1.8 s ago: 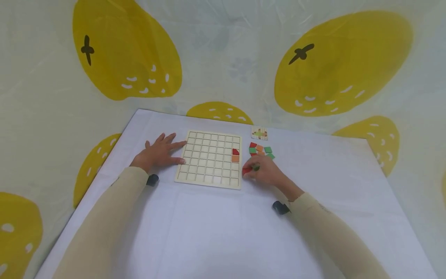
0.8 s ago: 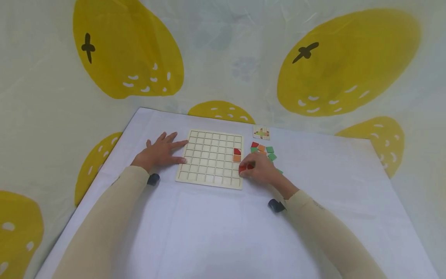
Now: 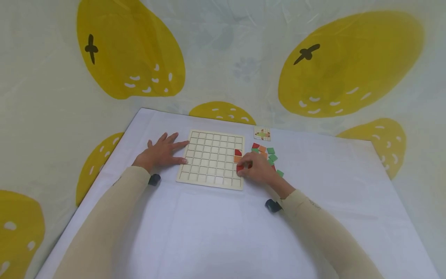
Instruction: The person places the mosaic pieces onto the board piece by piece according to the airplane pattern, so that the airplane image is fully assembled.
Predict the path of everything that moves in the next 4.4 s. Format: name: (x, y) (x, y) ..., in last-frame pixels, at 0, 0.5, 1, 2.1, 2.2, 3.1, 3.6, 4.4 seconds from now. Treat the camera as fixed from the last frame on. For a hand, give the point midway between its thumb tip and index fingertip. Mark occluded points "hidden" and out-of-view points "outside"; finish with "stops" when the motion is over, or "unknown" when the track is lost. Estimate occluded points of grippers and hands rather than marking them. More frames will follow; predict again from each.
right hand: (241, 170) (240, 169) (239, 167) (238, 167) (238, 167) (238, 167) (240, 166) (259, 162)

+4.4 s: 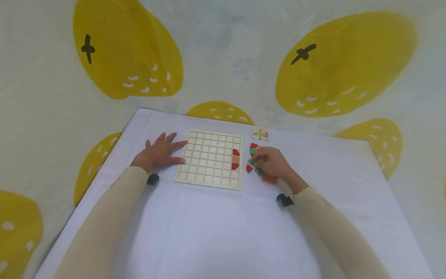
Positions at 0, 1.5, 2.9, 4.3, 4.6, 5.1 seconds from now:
orange square tile: (273, 181) (272, 181) (265, 175) (247, 169) (245, 168) (241, 167)
right hand: (257, 162) (277, 182) (267, 175) (250, 170) (248, 169) (244, 168)

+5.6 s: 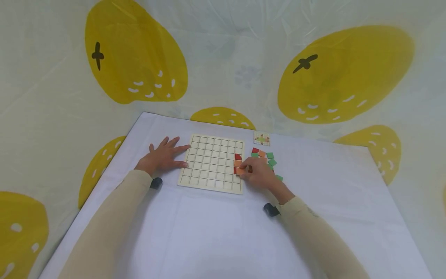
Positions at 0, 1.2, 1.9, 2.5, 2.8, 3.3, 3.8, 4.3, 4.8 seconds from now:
orange square tile: (240, 171) (235, 171) (232, 171) stops
right hand: (244, 173) (237, 172) (234, 172) (232, 172) (232, 172) (232, 172) (232, 172) (240, 171) (259, 177)

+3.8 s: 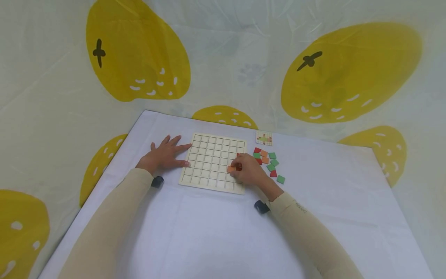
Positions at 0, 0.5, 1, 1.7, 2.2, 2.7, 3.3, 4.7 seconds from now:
orange square tile: hidden hidden hidden (270, 187) (270, 186) (266, 184) (259, 180) (246, 174)
right hand: (234, 172) (243, 170) (261, 177) (274, 187) (273, 187) (271, 185) (263, 182) (249, 176)

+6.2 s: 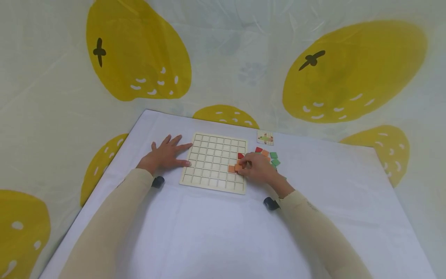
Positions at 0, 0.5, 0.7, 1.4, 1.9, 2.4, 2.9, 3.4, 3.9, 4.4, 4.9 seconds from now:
right hand: (242, 169) (240, 168) (239, 167) (238, 166) (237, 164) (236, 164) (236, 163) (245, 161) (261, 164) (272, 174) (271, 179)

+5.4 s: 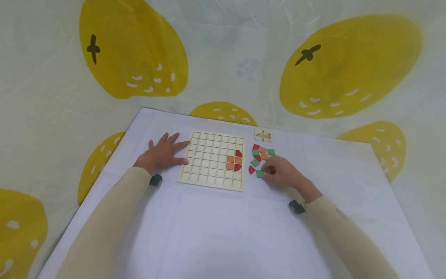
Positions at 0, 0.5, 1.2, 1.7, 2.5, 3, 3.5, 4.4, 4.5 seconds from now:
green square tile: (260, 174) (255, 171) (247, 167) (241, 165) (232, 161) (227, 160) (225, 159) stops
right hand: (266, 174) (260, 173) (253, 170) (247, 167) (238, 164) (233, 162) (230, 161) stops

